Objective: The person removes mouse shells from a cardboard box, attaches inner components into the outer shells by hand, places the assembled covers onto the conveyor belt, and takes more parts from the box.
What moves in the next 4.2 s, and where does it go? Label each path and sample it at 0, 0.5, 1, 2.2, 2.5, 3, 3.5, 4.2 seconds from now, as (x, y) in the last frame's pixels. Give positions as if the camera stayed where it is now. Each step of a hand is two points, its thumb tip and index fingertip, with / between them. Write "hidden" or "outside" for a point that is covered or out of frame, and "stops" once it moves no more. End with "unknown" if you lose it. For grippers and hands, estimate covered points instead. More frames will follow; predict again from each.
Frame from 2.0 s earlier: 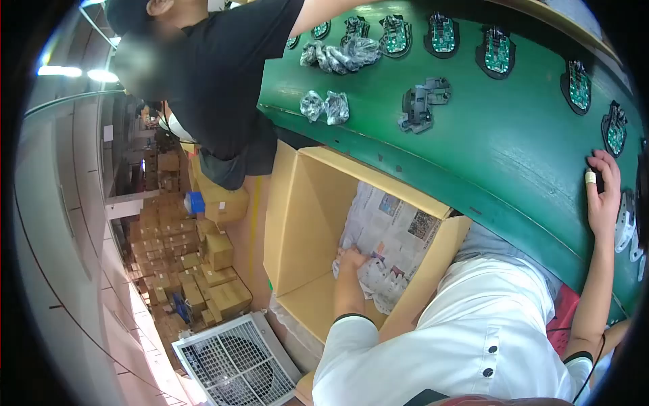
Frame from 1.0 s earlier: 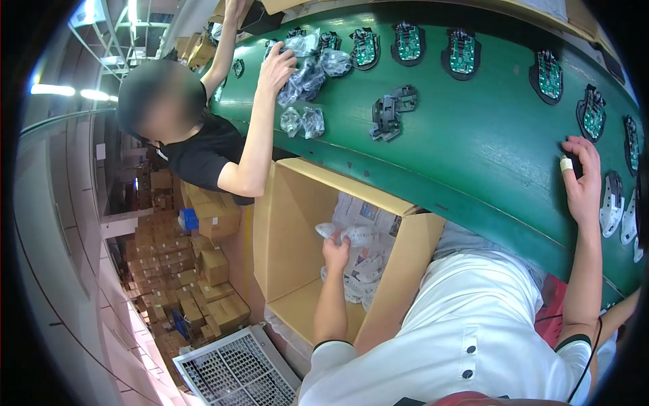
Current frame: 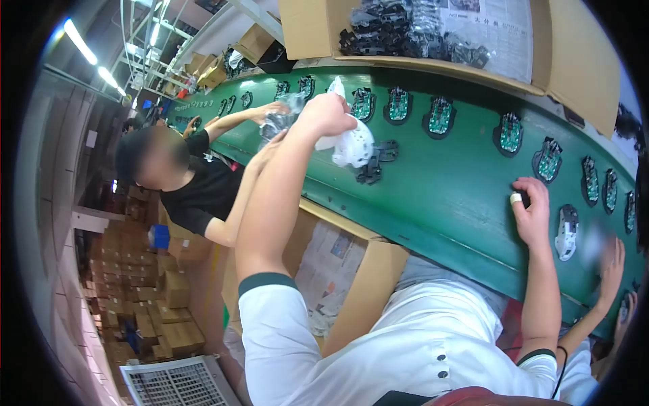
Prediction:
bunch of white mouse shells: (348, 137) (335, 151) (330, 156) stops
white mouse shell: hidden hidden (423, 113) (462, 151) (471, 157) (473, 166) (475, 182) (468, 177)
black plastic inner component: (522, 198) (522, 198) (522, 198) (500, 171) (506, 169) (502, 169) (504, 182) (490, 174)
left hand: (350, 123)/(344, 115) (347, 127)/(333, 132) (422, 135)/(420, 121) (468, 167)/(470, 146) (468, 164)/(465, 142) (472, 181)/(469, 153) (472, 192)/(473, 166) (470, 184)/(474, 159)
right hand: (518, 198)/(520, 187) (518, 196)/(520, 185) (491, 215)/(486, 183) (504, 183)/(503, 167) (506, 181)/(503, 165) (485, 192)/(497, 168) (478, 197)/(488, 171) (465, 195)/(475, 173)

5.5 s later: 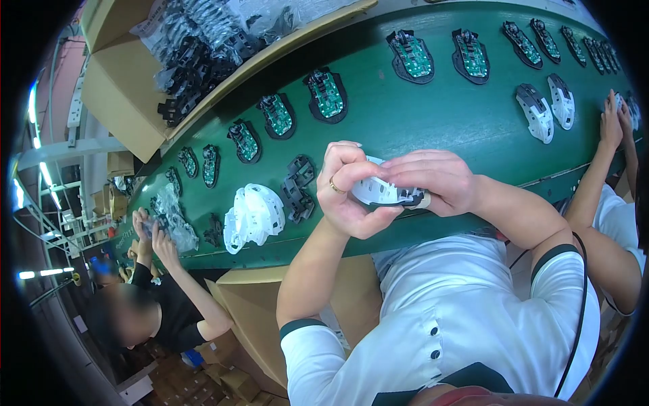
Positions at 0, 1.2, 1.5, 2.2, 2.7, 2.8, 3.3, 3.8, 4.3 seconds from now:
white mouse shell: (380, 190) (379, 196) (390, 178) (426, 140) (453, 120) stops
white mouse shell: hidden hidden hidden (264, 207) (264, 207) (264, 207) (264, 207) (263, 211) (250, 169)
black plastic inner component: (411, 197) (388, 207) (391, 180) (415, 118) (441, 99) stops
black plastic inner component: hidden hidden hidden (287, 179) (324, 177) (333, 176) (363, 147) (365, 162) (360, 175)
left hand: (400, 204)/(381, 170) (372, 215)/(375, 177) (373, 179)/(389, 159) (380, 179)/(374, 152) (326, 180)/(313, 155) (348, 182)/(337, 149) (340, 175)/(323, 148) (269, 196)/(232, 183) (262, 168)/(225, 140)
right hand: (405, 199)/(393, 180) (393, 215)/(386, 186) (390, 198)/(397, 175) (423, 103)/(415, 93) (391, 157)/(373, 140) (374, 185)/(348, 155) (390, 138)/(364, 112) (393, 172)/(368, 139) (385, 190)/(359, 153)

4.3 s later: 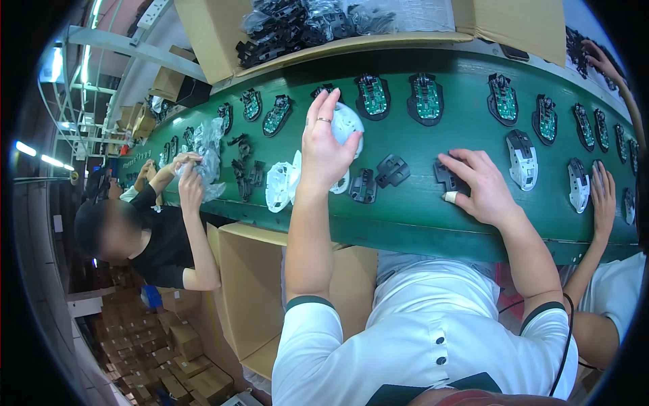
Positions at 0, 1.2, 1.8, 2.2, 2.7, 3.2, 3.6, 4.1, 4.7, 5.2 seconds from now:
white mouse shell: (346, 128) (424, 148) (429, 153) (425, 154) (415, 152) (408, 159) (407, 161) (404, 178) (403, 180) (397, 190)
black plastic inner component: (449, 175) (462, 153) (456, 147) (455, 149) (448, 151) (442, 149) (436, 157) (427, 175) (428, 174) (409, 200)
left hand: (353, 133)/(334, 90) (416, 164)/(403, 118) (414, 180)/(422, 130) (411, 181)/(422, 132) (406, 174)/(413, 129) (397, 181)/(408, 134) (394, 182)/(408, 135) (396, 198)/(408, 145) (408, 203)/(404, 163) (393, 201)/(396, 174)
right hand: (454, 198)/(447, 157) (475, 162)/(466, 130) (459, 166)/(466, 128) (457, 168)/(464, 131) (446, 173)/(451, 136) (434, 177)/(446, 134) (427, 182)/(442, 136) (414, 200)/(417, 149) (408, 196)/(417, 160) (405, 193)/(401, 168)

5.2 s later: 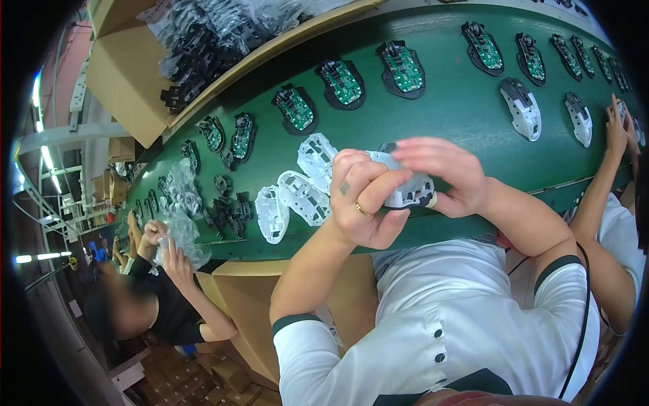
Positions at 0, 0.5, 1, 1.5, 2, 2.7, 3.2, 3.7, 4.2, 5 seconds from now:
white mouse shell: (406, 186) (434, 140) (471, 124) stops
white mouse shell: (317, 159) (317, 159) (323, 157) (362, 139) (376, 150) (374, 181) (374, 177) (358, 199) (363, 187) (445, 114)
white mouse shell: (304, 197) (304, 197) (304, 197) (304, 197) (304, 197) (304, 197) (304, 197) (304, 197) (304, 197) (291, 186)
black plastic inner component: (424, 195) (434, 117) (466, 101) stops
black plastic inner component: (387, 149) (387, 149) (393, 163) (425, 115) (399, 135) (405, 170) (400, 174) (382, 205) (384, 191) (443, 91)
black plastic inner component: (363, 187) (363, 187) (363, 187) (363, 187) hidden hidden hidden hidden hidden (368, 175)
left hand: (407, 203)/(403, 171) (362, 152)/(342, 120) (342, 171)/(306, 135) (351, 165)/(354, 132) (374, 175)/(379, 143) (371, 208)/(381, 155) (374, 195)/(368, 153) (364, 210)/(352, 182) (367, 213)/(351, 167) (328, 220)/(305, 160)
right hand: (416, 187)/(406, 162) (451, 117)/(434, 104) (394, 189)/(384, 165) (442, 138)/(430, 93) (400, 165)/(393, 113) (393, 200)/(380, 166) (380, 188)/(374, 160) (371, 217)/(360, 187) (373, 197)/(365, 176) (384, 183)/(359, 166)

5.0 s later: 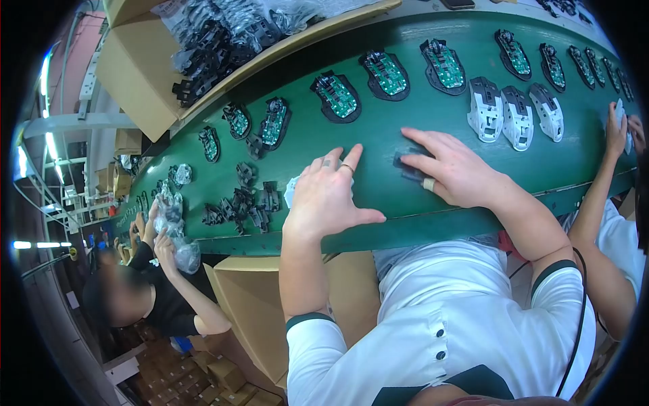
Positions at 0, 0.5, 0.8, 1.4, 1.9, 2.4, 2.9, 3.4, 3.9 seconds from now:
white mouse shell: (334, 169) (325, 164) (339, 164) (366, 167) (364, 177) (376, 181) (366, 190) (374, 175) (339, 185)
black plastic inner component: (413, 165) (419, 141) (419, 142) (415, 153) (380, 168) (396, 179) (395, 180) (397, 177) (367, 189)
left hand: (371, 211)/(350, 147) (326, 166)/(328, 118) (344, 196)/(336, 134) (362, 149)/(361, 129) (360, 152)/(370, 135) (364, 147)/(380, 153) (344, 205)/(390, 150) (381, 201)/(376, 152) (362, 192)/(348, 167)
right hand: (430, 174)/(408, 155) (434, 142)/(417, 119) (425, 158)/(414, 129) (419, 180)/(414, 134) (393, 191)/(380, 150) (389, 203)/(381, 158) (390, 207)/(372, 171) (385, 192)/(379, 163) (371, 200)/(357, 166)

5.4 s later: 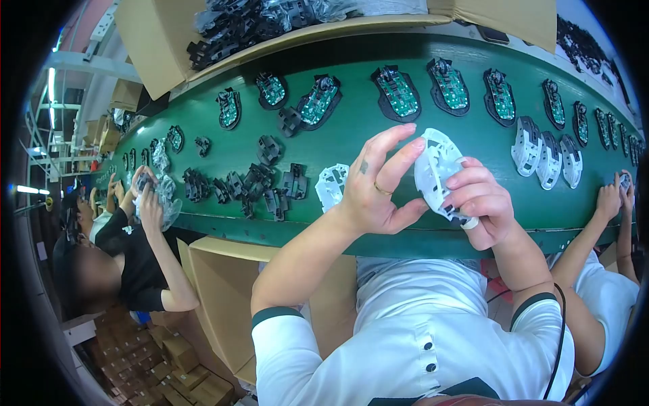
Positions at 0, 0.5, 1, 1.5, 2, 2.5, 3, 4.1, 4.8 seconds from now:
white mouse shell: (441, 175) (426, 174) (487, 150) (490, 154) stops
white mouse shell: (333, 187) (333, 187) (333, 187) (333, 187) (347, 214) (412, 159) (335, 131) (344, 157) (342, 169)
black plastic inner component: (458, 211) (428, 181) (482, 131) stops
black plastic inner component: (294, 182) (294, 182) (294, 182) (294, 182) (293, 187) (369, 153) (389, 173) (405, 161) (382, 172)
left hand: (430, 200)/(423, 145) (412, 179)/(422, 146) (403, 183)/(399, 164) (320, 223)/(340, 184) (330, 243)/(325, 235) (403, 215)/(385, 200) (325, 142)/(321, 140) (342, 159)/(328, 116) (355, 187)/(333, 141)
right hand: (461, 209)/(465, 210) (435, 200)/(442, 174) (496, 125)/(494, 104) (416, 179)/(404, 167) (302, 175)/(285, 169) (390, 164)/(373, 149) (398, 193)/(381, 170) (429, 140)/(393, 154) (390, 181)/(378, 168)

